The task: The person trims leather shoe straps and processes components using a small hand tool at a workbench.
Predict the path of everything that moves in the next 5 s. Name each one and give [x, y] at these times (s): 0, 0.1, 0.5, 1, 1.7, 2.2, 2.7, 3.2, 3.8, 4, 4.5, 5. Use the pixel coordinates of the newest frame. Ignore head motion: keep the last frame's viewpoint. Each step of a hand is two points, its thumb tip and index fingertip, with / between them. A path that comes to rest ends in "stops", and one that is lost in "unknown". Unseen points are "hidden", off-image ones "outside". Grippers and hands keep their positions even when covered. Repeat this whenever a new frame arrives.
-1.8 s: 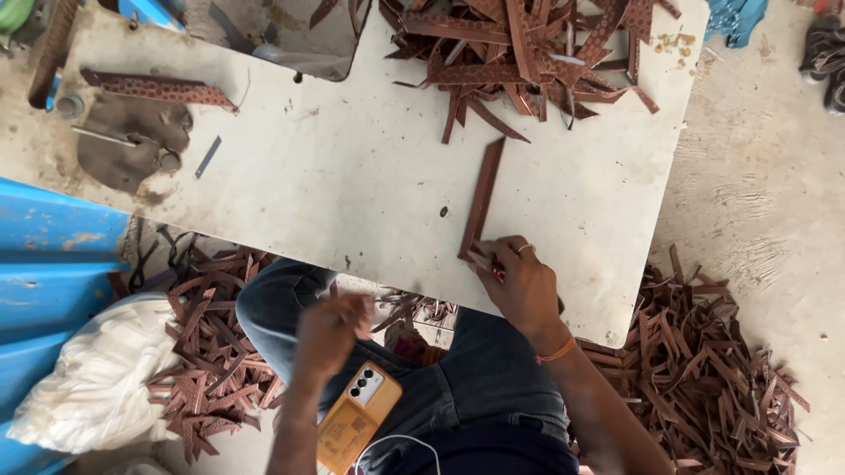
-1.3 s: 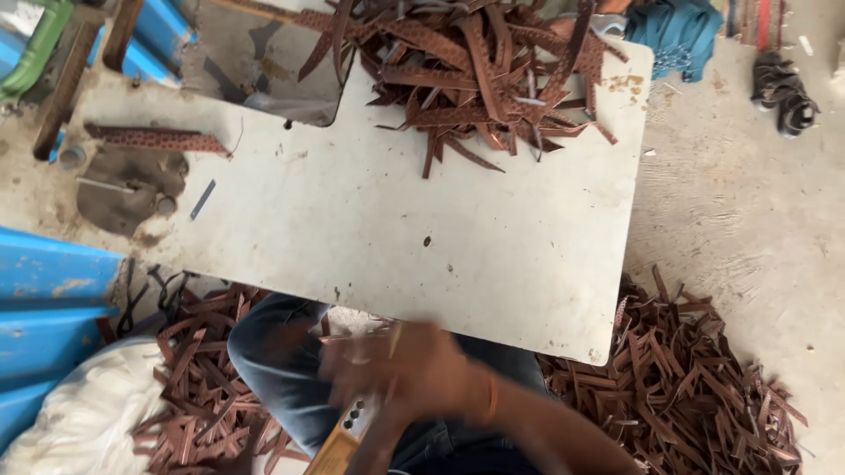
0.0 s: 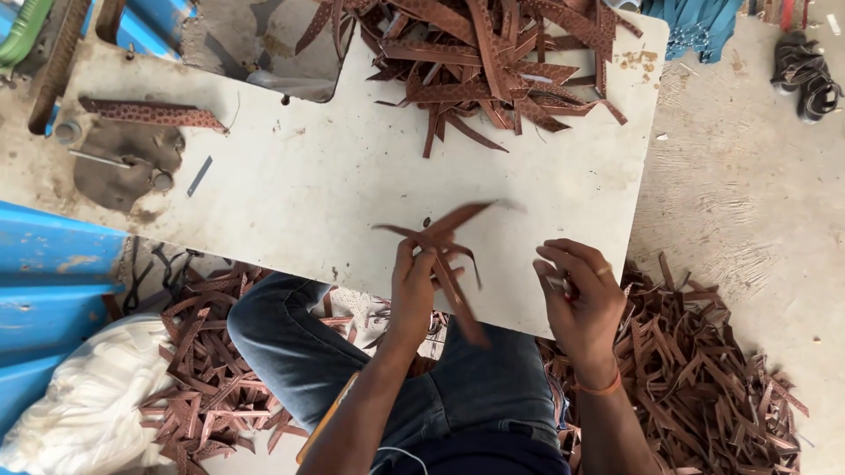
small red-handled thread snips: [564, 281] [551, 272] [491, 279] [480, 289] [488, 275] [481, 274] stops
curved brown V-shaped leather strap: [440, 241] [438, 245] [445, 242] [466, 243] [475, 247] stops
left hand: [429, 247]/[441, 241] [429, 252]/[434, 242] [440, 263]/[432, 254] [464, 284]/[459, 258] [463, 268]/[461, 266] [469, 272]/[462, 271] [453, 262]/[453, 262] [462, 270]/[460, 268] [454, 264]/[453, 265] stops
right hand: [541, 260]/[544, 251] [531, 255]/[536, 244] [484, 283]/[488, 257] [462, 290]/[462, 282] [490, 283]/[484, 263] [482, 278]/[477, 265] [487, 279]/[480, 260] [479, 270]/[473, 258] [482, 279]/[483, 266] stops

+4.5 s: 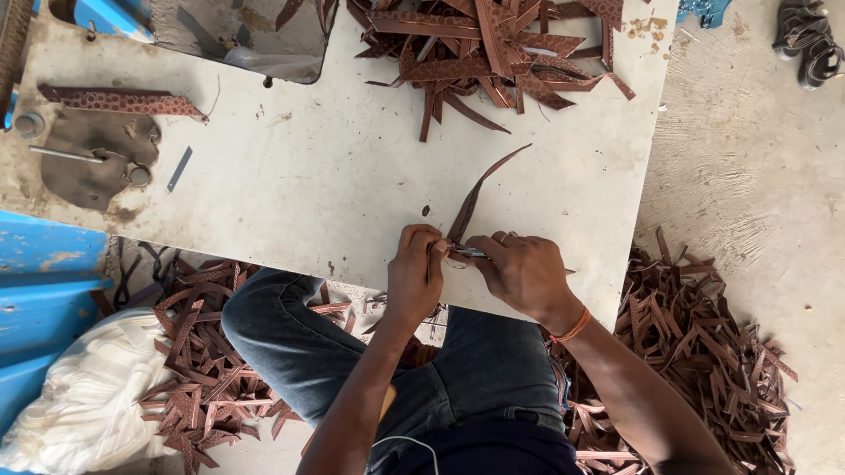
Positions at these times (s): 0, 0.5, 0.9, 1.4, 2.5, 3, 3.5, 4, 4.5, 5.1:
small red-handled thread snips: [471, 252] [474, 248] [480, 244] [469, 244] [471, 249] [473, 254] [467, 251] [466, 250] [479, 242] [456, 291]
curved brown V-shaped leather strap: [459, 226] [461, 227] [460, 222] [458, 222] [456, 225] [456, 226] [453, 223] [451, 220] [451, 220] [454, 246]
left hand: [440, 241]/[439, 242] [445, 245]/[443, 246] [436, 241]/[438, 242] [436, 240]/[439, 241] [438, 246]/[432, 247] [427, 242]/[425, 241] [419, 240]/[423, 242] [414, 241]/[422, 242] [414, 239]/[425, 243] [374, 306]/[388, 310]
right hand: [476, 257]/[473, 247] [474, 254]/[474, 246] [472, 252]/[473, 241] [466, 251]/[467, 242] [462, 256]/[469, 243] [467, 259]/[474, 247] [461, 259]/[473, 248] [460, 255]/[473, 246] [459, 253]/[473, 236] [454, 313]/[437, 284]

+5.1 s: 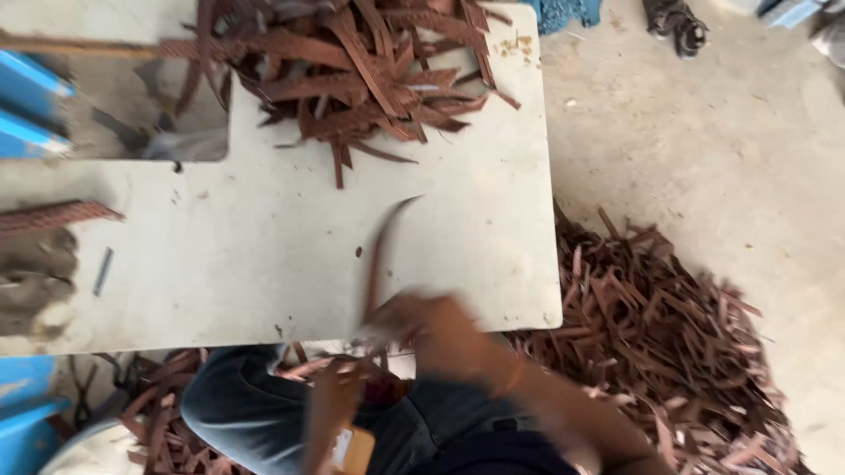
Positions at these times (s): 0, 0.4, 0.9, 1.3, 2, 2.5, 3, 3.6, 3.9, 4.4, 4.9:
small red-handled thread snips: [387, 330] [441, 163] [485, 208] [444, 309] [420, 157] hidden hidden hidden hidden [415, 142] [431, 215]
thin leather offcut strip: [507, 99] [507, 99] [454, 173] [403, 264] hidden hidden hidden hidden hidden hidden hidden
pile of brown leather straps: [357, 73] [357, 73] [357, 73] [357, 73] [357, 73] [350, 79] [386, 139] [390, 140] [392, 131] [383, 135] [367, 137]
spotted brown leather strap: [201, 59] [201, 59] [201, 59] [201, 59] [201, 59] [201, 59] [228, 129] [262, 126] [257, 110] [242, 205] [203, 158]
left hand: [336, 365]/[351, 365] [378, 359]/[373, 346] [398, 343]/[398, 334] [392, 306]/[397, 293] [342, 368]/[340, 354] [348, 384]/[351, 372] [239, 211]/[190, 183] [219, 165]/[221, 133] [211, 149]/[216, 126] [334, 220]/[340, 187] [386, 265]/[388, 246]
right hand: [391, 352]/[367, 328] [435, 167]/[424, 146] [470, 203]/[470, 206] [432, 316]/[425, 308] [418, 164]/[407, 148] [315, 79]/[329, 47] [361, 162]/[371, 124] [363, 158]/[367, 120] [363, 157]/[371, 120] [380, 152]/[387, 108] [459, 226]/[438, 207]

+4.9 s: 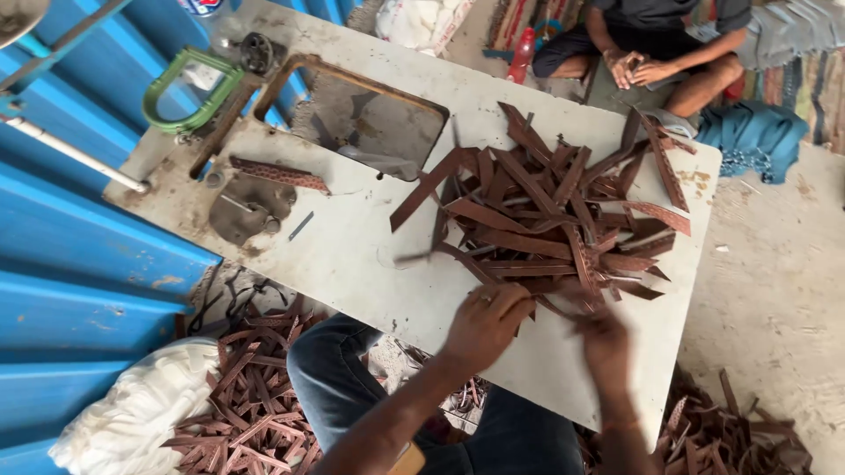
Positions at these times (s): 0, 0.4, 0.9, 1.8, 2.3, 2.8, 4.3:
small red-handled thread snips: [566, 297] [554, 345] [588, 377] [572, 299] [560, 355] [533, 369] [518, 357]
straight brown V-shaped leather strap: [508, 288] [495, 312] [473, 343] [461, 349] [506, 310] [515, 320] [518, 323]
left hand: [519, 318]/[530, 302] [481, 321]/[476, 301] [452, 347]/[466, 360] [440, 378]/[454, 362] [498, 346]/[499, 319] [510, 362]/[504, 342] [499, 348]/[502, 344]
right hand: [586, 318]/[575, 294] [520, 337]/[517, 317] [565, 371]/[558, 355] [555, 302]/[551, 280] [542, 355]/[545, 340] [514, 367]/[519, 362] [522, 363]/[518, 348]

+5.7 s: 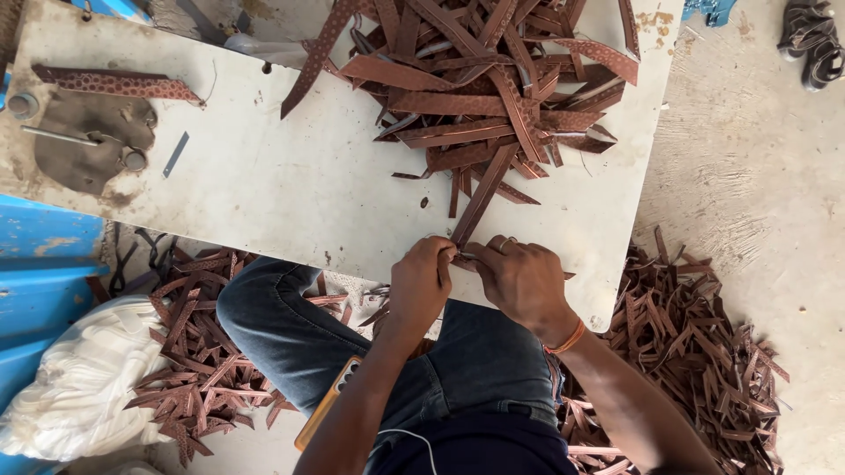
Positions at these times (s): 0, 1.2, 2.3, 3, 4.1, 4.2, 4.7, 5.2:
left hand: [447, 248]/[448, 246] [440, 255]/[440, 252] [431, 248]/[434, 247] [424, 251]/[425, 251] [434, 257]/[429, 254] [433, 258]/[429, 253] [433, 260]/[430, 252] [422, 246]/[423, 247]
right hand: [476, 260]/[468, 248] [474, 268]/[482, 258] [471, 265]/[476, 254] [466, 268]/[474, 259] [463, 263]/[469, 251] [461, 263]/[471, 250] [458, 257]/[467, 251] [455, 264]/[466, 255]

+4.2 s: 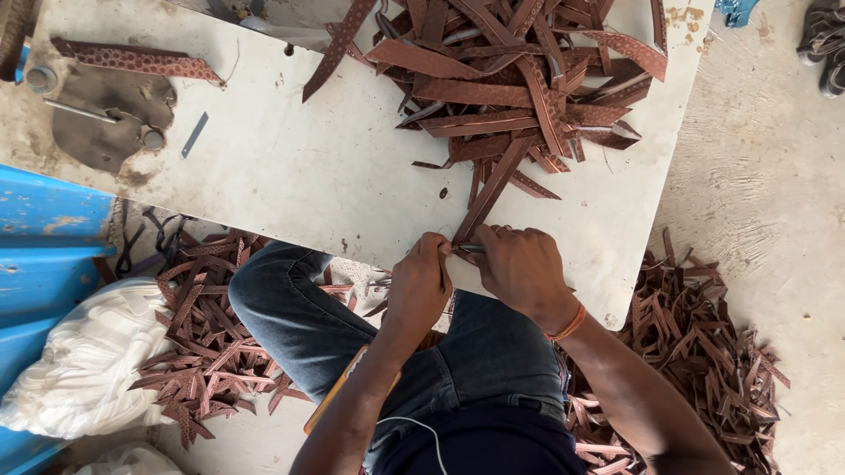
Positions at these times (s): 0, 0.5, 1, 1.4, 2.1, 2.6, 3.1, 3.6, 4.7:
small red-handled thread snips: [471, 247] [468, 247] [469, 250] [471, 249] [482, 264] [503, 297] [521, 229] [541, 152] [528, 320]
straight brown V-shaped leather strap: [475, 216] [476, 215] [476, 217] [473, 217] [467, 212] [446, 257] [180, 433] hidden hidden
dark brown V-shaped leather strap: hidden hidden hidden hidden hidden hidden hidden [528, 116] [467, 251]
left hand: [446, 251]/[442, 246] [445, 253]/[443, 245] [435, 238]/[436, 240] [428, 237]/[435, 243] [398, 239]/[411, 242] [256, 282]/[252, 282] [396, 308]/[399, 289] [407, 287]/[410, 272] [454, 248]/[462, 241]
right hand: [474, 257]/[485, 245] [471, 251]/[480, 245] [468, 258]/[480, 249] [464, 257]/[477, 246] [476, 275]/[485, 252] [503, 299]/[493, 292] [358, 365]/[329, 340] [531, 151]/[540, 133] [495, 315]/[492, 295]

